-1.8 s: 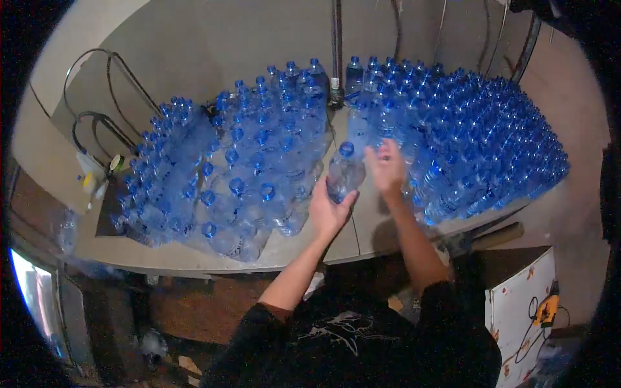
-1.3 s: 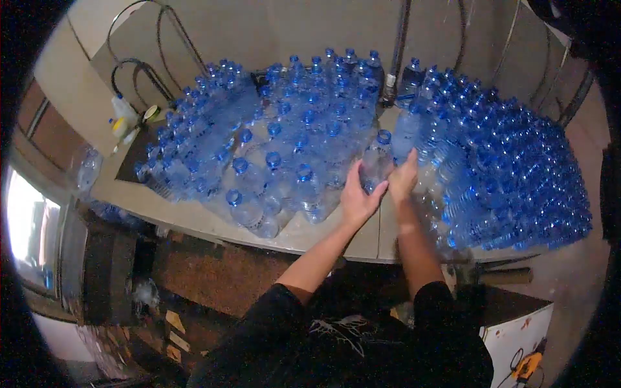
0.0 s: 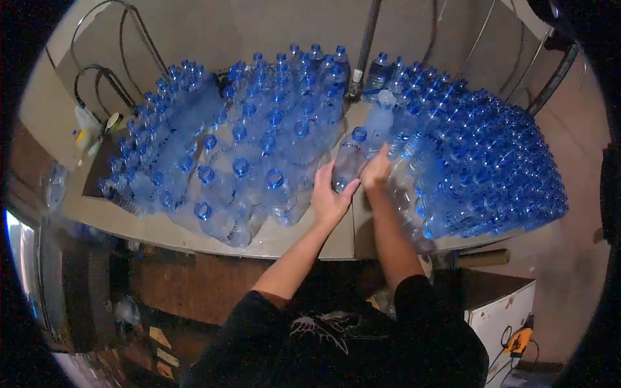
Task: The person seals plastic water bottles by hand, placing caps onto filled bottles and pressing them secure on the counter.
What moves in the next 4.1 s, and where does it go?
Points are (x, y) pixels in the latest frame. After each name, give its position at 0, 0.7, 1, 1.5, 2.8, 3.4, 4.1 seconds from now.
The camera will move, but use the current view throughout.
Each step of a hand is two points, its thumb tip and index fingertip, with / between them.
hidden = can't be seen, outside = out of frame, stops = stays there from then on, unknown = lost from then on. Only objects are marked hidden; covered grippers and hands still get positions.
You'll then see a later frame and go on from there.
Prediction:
clear blue plastic bottle: (379, 123) (392, 161) (394, 159) (338, 110) (154, 131) hidden hidden
clear blue plastic bottle: (349, 160) (372, 129) stops
clear blue plastic bottle: hidden hidden hidden hidden hidden (193, 179) (371, 175)
left hand: (357, 182)/(332, 161) (376, 153)/(357, 130) (366, 159)/(343, 138) (252, 285)/(255, 270) (169, 366)/(171, 370) unknown
right hand: (364, 157)/(383, 146) (379, 183)/(403, 171) (398, 148)/(418, 135) (380, 50)/(395, 44) (186, 133)/(185, 115) (213, 138)/(206, 129) (424, 131)/(424, 106)

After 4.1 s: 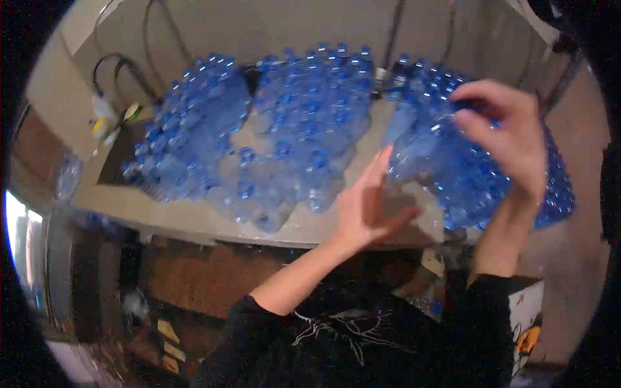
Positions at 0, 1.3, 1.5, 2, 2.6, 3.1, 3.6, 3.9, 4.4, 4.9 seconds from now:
clear blue plastic bottle: (402, 131) (399, 122) (400, 122) (404, 130) (423, 153) (418, 154) (299, 14) (216, 114) (222, 123) (222, 123)
clear blue plastic bottle: (427, 144) (379, 150) (378, 149) (379, 145) (397, 123) (398, 129) stops
left hand: (408, 215)/(388, 151) (390, 169)/(365, 148) (389, 167)/(365, 147) (389, 165)/(368, 146) (402, 147)/(387, 126) (359, 251)/(364, 236) (248, 268)/(246, 253) (210, 265)/(207, 251) (213, 267)/(210, 253) (259, 277)/(263, 254)
right hand: (463, 113)/(461, 95) (389, 144)/(409, 138) (391, 143)/(408, 137) (390, 153)/(411, 146) (416, 173)/(437, 166) (427, 134)/(439, 131) outside (201, 84)/(217, 76) (175, 142)/(185, 120) (278, 4)/outside

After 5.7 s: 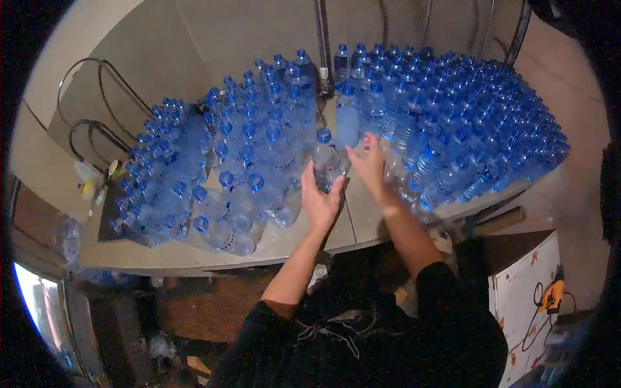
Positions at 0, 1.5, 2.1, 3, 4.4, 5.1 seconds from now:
clear blue plastic bottle: (347, 120) (348, 120) (352, 113) (367, 144) (155, 195) (136, 199)
clear blue plastic bottle: (327, 162) (327, 157) (328, 157) (346, 119) hidden (352, 125)
left hand: (341, 179)/(312, 163) (337, 174)/(308, 161) (335, 174)/(308, 159) (355, 139)/(333, 122) (211, 295)/(207, 281) (233, 293)/(234, 275)
right hand: (349, 146)/(366, 133) (338, 139)/(360, 128) (355, 135)/(362, 126) (367, 162)/(390, 143) (151, 172)/(161, 158) (167, 106)/(172, 90)

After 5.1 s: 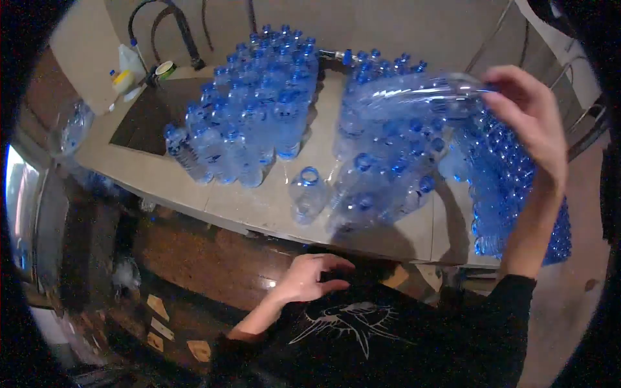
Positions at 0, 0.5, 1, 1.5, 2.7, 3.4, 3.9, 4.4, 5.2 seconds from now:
clear blue plastic bottle: (454, 160) (454, 160) (454, 155) (455, 157) (460, 154) (463, 181) (485, 189) (499, 165) (266, 152)
clear blue plastic bottle: (422, 97) (477, 208) (443, 174) (443, 173) (444, 172) (451, 161) (457, 154) (458, 159) (458, 159)
clear blue plastic bottle: (308, 196) (308, 196) (308, 196) (308, 196) (308, 196) (308, 196) (308, 196) (308, 196) (321, 190)
left hand: (346, 284)/(350, 264) (465, 231)/(460, 199) (448, 195)/(436, 173) (447, 193)/(436, 170) (447, 194)/(435, 172) (451, 182)/(444, 160) (455, 176)/(449, 153) (381, 276)/(377, 271) (312, 219)/(288, 183)
right hand: (488, 100)/(484, 84) (506, 191)/(510, 178) (449, 174)/(467, 171) (444, 169)/(462, 167) (446, 170)/(466, 167) (448, 191)/(466, 188) (489, 183)/(505, 177) (519, 142)/(524, 138) (272, 126)/(284, 113)

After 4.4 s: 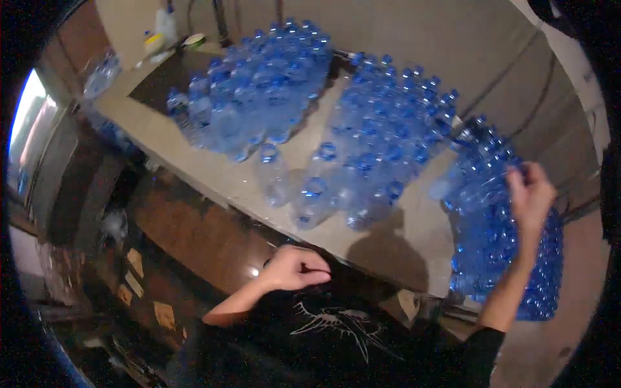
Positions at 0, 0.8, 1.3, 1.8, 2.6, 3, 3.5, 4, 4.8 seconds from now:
clear blue plastic bottle: (485, 189) (242, 127) hidden hidden hidden hidden hidden hidden hidden
clear blue plastic bottle: (273, 175) (275, 175) (312, 296) (437, 197) (436, 184) (434, 186) (436, 185) (438, 182) (442, 184)
left hand: (326, 277)/(324, 272) (273, 202)/(261, 162) (307, 306)/(326, 260) (433, 215)/(422, 187) (431, 203)/(418, 177) (431, 203)/(416, 178) (432, 204)/(417, 177) (432, 203)/(418, 176) (434, 203)/(424, 178)
right hand: (514, 169)/(522, 166) (250, 104)/(266, 95) (490, 193)/(498, 189) (436, 199)/(459, 201) (434, 192)/(455, 194) (434, 189)/(456, 194) (435, 188)/(457, 194) (433, 188)/(455, 192) (433, 200)/(451, 202)

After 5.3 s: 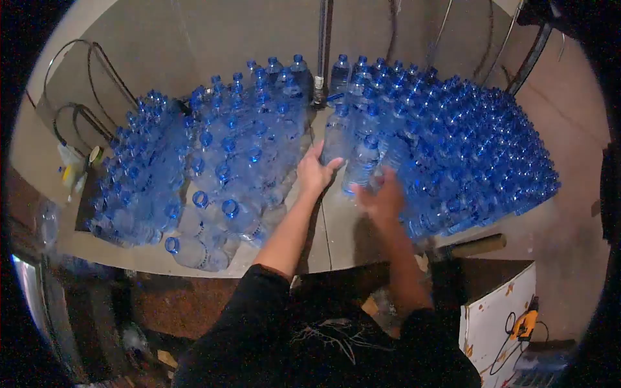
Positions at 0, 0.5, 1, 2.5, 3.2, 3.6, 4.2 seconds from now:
clear blue plastic bottle: (361, 167) (355, 174) (188, 54) (109, 247) stops
clear blue plastic bottle: hidden hidden hidden (161, 236) (336, 242) (317, 179) (308, 172)
left hand: (340, 162)/(321, 142) (331, 227)/(320, 201) (173, 297)/(168, 290) (132, 264)/(114, 259) (325, 277)/(302, 226) (324, 207)/(299, 188) (319, 193)/(291, 177)
right hand: (356, 184)/(383, 166) (358, 149)/(371, 137) outside (160, 222)/(156, 201) (372, 202)/(377, 169) (340, 163)/(360, 149) (326, 161)/(349, 154)

